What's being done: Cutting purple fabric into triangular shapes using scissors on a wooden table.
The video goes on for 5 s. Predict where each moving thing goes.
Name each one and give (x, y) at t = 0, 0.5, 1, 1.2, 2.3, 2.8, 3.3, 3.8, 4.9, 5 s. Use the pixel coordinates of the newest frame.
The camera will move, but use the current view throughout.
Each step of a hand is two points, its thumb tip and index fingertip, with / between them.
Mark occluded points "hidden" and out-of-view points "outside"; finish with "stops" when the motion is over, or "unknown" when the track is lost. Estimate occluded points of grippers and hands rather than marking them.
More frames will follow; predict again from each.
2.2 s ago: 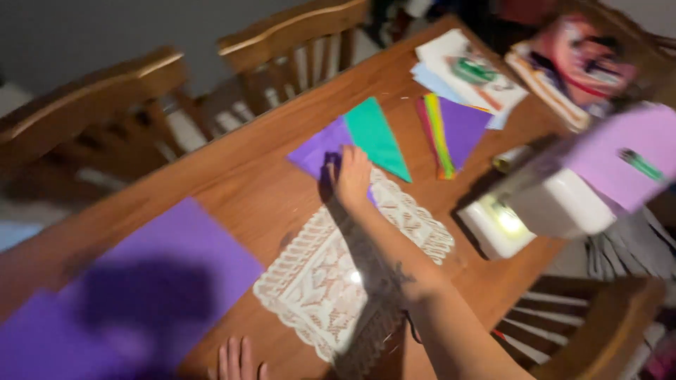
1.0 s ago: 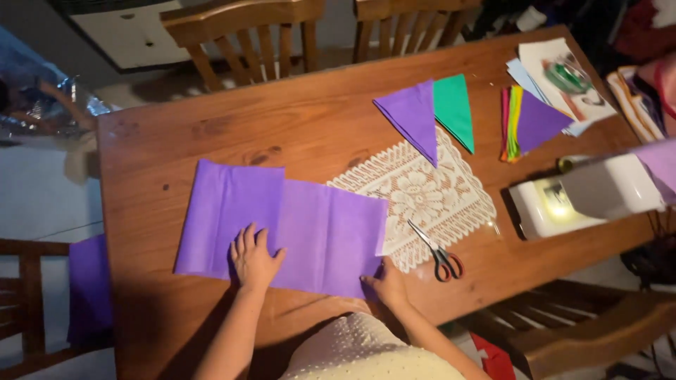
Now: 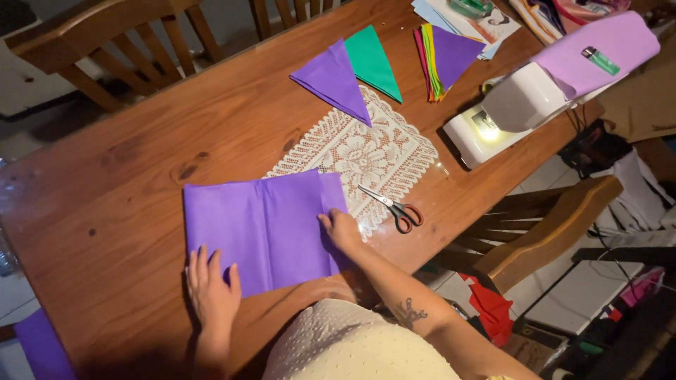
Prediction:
large purple fabric sheet: (264, 232) (273, 233) (276, 234) (275, 232) (283, 225) (288, 224) (290, 224) (288, 231) (310, 245) (311, 250)
left hand: (232, 267)/(218, 252) (246, 248)/(239, 227) (249, 250)/(244, 227) (250, 250)/(244, 226) (268, 243)/(260, 220) (281, 246)/(274, 222) (278, 243)/(262, 220) (246, 244)/(223, 227) (294, 267)/(298, 258) (295, 271)/(298, 262)
right hand: (319, 215)/(328, 224) (333, 219)/(342, 216) (331, 175)/(334, 177) (331, 176)/(340, 180) (346, 209)/(352, 207) (361, 208)/(363, 201) (335, 216)/(340, 193) (340, 221)/(345, 197) (362, 311)/(354, 306) (363, 314)/(359, 310)

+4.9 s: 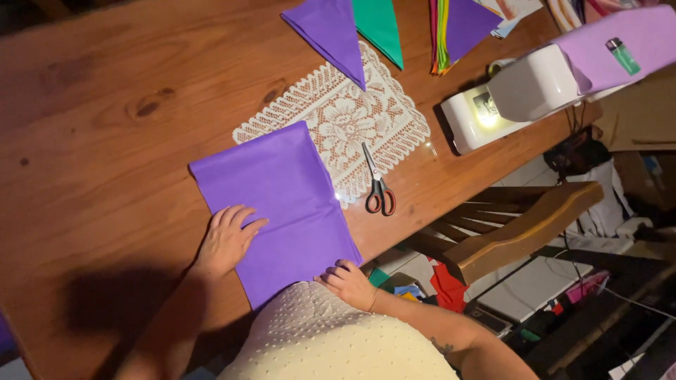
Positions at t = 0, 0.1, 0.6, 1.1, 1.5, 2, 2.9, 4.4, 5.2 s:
large purple fabric sheet: (277, 211) (278, 216) (284, 232) (270, 213) (261, 210) (261, 210) (257, 205) (272, 190) (266, 186)
left hand: (257, 232)/(262, 223) (258, 236)/(263, 227) (262, 253)/(264, 252) (240, 249)/(214, 225) (232, 249)/(201, 220) (229, 244)/(214, 219) (281, 213)/(279, 196) (270, 209)/(261, 178) (275, 201)/(262, 170)
right hand: (324, 285)/(316, 279) (324, 288)/(320, 283) (322, 280)/(322, 276) (279, 189)/(282, 184) (261, 179)/(263, 172) (262, 176)/(264, 168) (260, 169)/(266, 164) (262, 196)/(260, 169) (331, 63)/(335, 51)

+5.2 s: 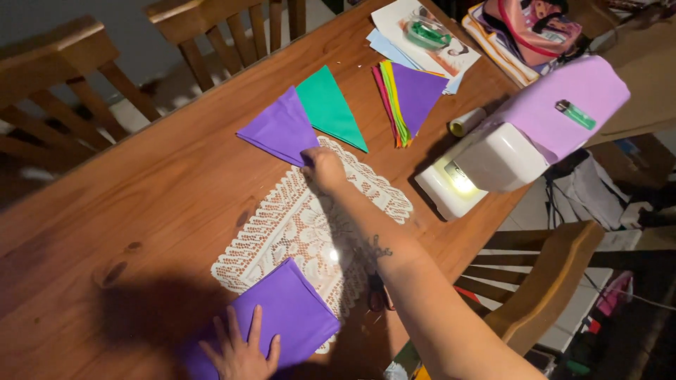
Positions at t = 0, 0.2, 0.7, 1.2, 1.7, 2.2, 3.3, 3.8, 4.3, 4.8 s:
large purple fabric sheet: (264, 322) (261, 324) (260, 322) (261, 322) (259, 327) (262, 333) (262, 322) outside (245, 365) (253, 364)
purple fabric triangle: hidden hidden (284, 121) (283, 121) (283, 123) (280, 116) (245, 344) (252, 366) (259, 341) (237, 343)
left hand: (277, 335)/(256, 307) (276, 333)/(255, 305) (276, 333)/(255, 304) (276, 333)/(255, 305) (276, 335)/(255, 306) (276, 337)/(256, 308) (273, 366)/(258, 347) outside/(269, 351) (214, 367)/(205, 357) (211, 371)/(197, 354)
right hand: (302, 169)/(303, 158) (306, 168)/(303, 151) (304, 166)/(305, 156) (306, 170)/(304, 152) (298, 137)/(300, 133) (317, 125)/(318, 122) (267, 336)/(276, 324) (276, 360)/(276, 349) (280, 334)/(281, 330) (254, 371)/(252, 366)

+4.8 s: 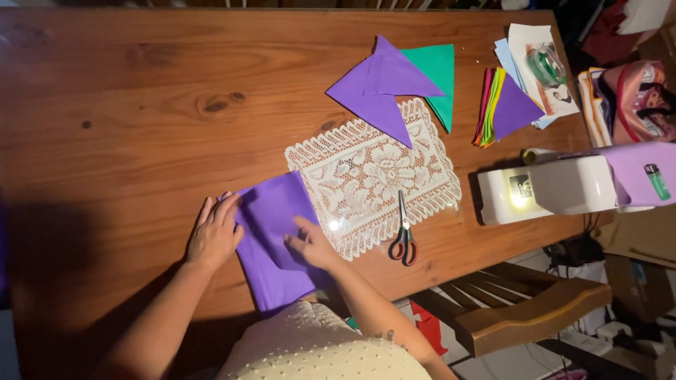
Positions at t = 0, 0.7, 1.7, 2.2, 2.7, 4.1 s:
purple fabric triangle: (278, 216) (276, 221) (274, 220) (277, 220) (276, 219) (280, 239)
left hand: (242, 228)/(239, 208) (234, 226)/(234, 197) (287, 223)/(277, 197) (286, 225)/(278, 200) (290, 225)/(278, 198) (284, 247)/(297, 215)
right hand: (286, 242)/(287, 237) (293, 223)/(302, 217) (294, 220)/(299, 223) (295, 214)/(302, 220) (293, 215)/(304, 219) (315, 248)/(318, 227)

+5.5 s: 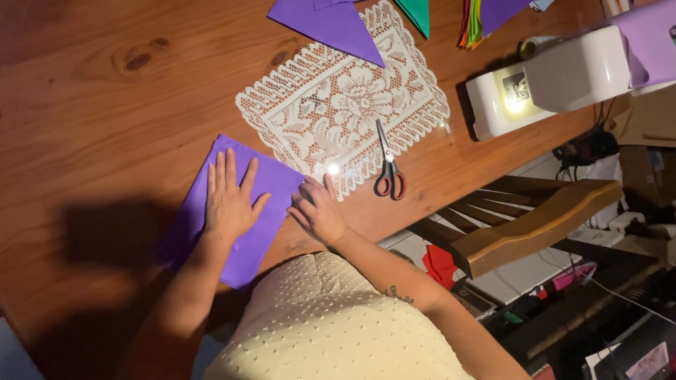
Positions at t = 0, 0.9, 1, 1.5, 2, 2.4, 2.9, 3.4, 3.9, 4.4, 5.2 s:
large purple fabric sheet: (230, 211) (230, 210) (231, 210) (217, 207) (224, 216) (233, 212) (235, 214) (235, 213) (235, 212) (239, 211) (240, 210)
red and black scissors: (388, 160) (388, 160) (388, 160) (388, 160) (388, 160) (389, 160) (391, 170) (345, 244) (336, 234) (331, 229) (329, 224)
purple fabric triangle: (237, 195) (237, 195) (239, 195) (228, 193) (234, 205) (247, 200) (249, 202) (249, 203) (250, 203) (255, 200) (258, 200)
left hand: (269, 194)/(253, 159) (270, 199)/(256, 160) (270, 199)/(256, 159) (265, 186)/(251, 159) (277, 198)/(262, 166) (282, 197)/(264, 165) (290, 201)/(267, 166) (296, 205)/(264, 165) (296, 203)/(266, 165) stops
right hand: (286, 209)/(290, 195) (296, 213)/(294, 202) (293, 216)/(286, 204) (269, 205)/(265, 198) (283, 224)/(280, 216) (387, 185)/(396, 170) (389, 192)/(400, 192) (348, 264)/(358, 263) (339, 253)/(350, 255) (335, 249)/(346, 252) (339, 243)/(342, 252)

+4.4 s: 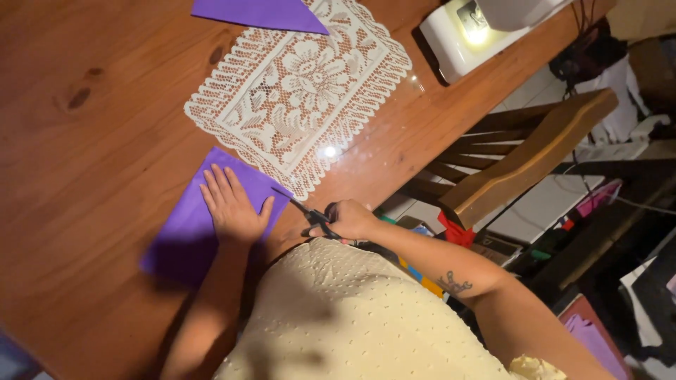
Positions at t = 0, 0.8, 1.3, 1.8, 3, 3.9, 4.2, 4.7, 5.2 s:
red and black scissors: (311, 214) (306, 210) (297, 206) (288, 204) (272, 192) (261, 182) (256, 182) (250, 177) (338, 207)
left hand: (273, 194)/(228, 168) (271, 194)/(229, 169) (263, 198)/(229, 169) (263, 199)/(228, 169) (267, 197)/(227, 170) (261, 203)/(227, 170) (264, 198)/(226, 170) (264, 203)/(227, 170) (268, 205)/(234, 170)
right hand: (317, 234)/(330, 233) (317, 228)/(324, 235) (305, 225)/(315, 232) (293, 220)/(302, 225) (278, 210)/(287, 222) (266, 198)/(278, 207) (259, 194)/(274, 203) (253, 194)/(266, 191) (343, 224)/(350, 228)

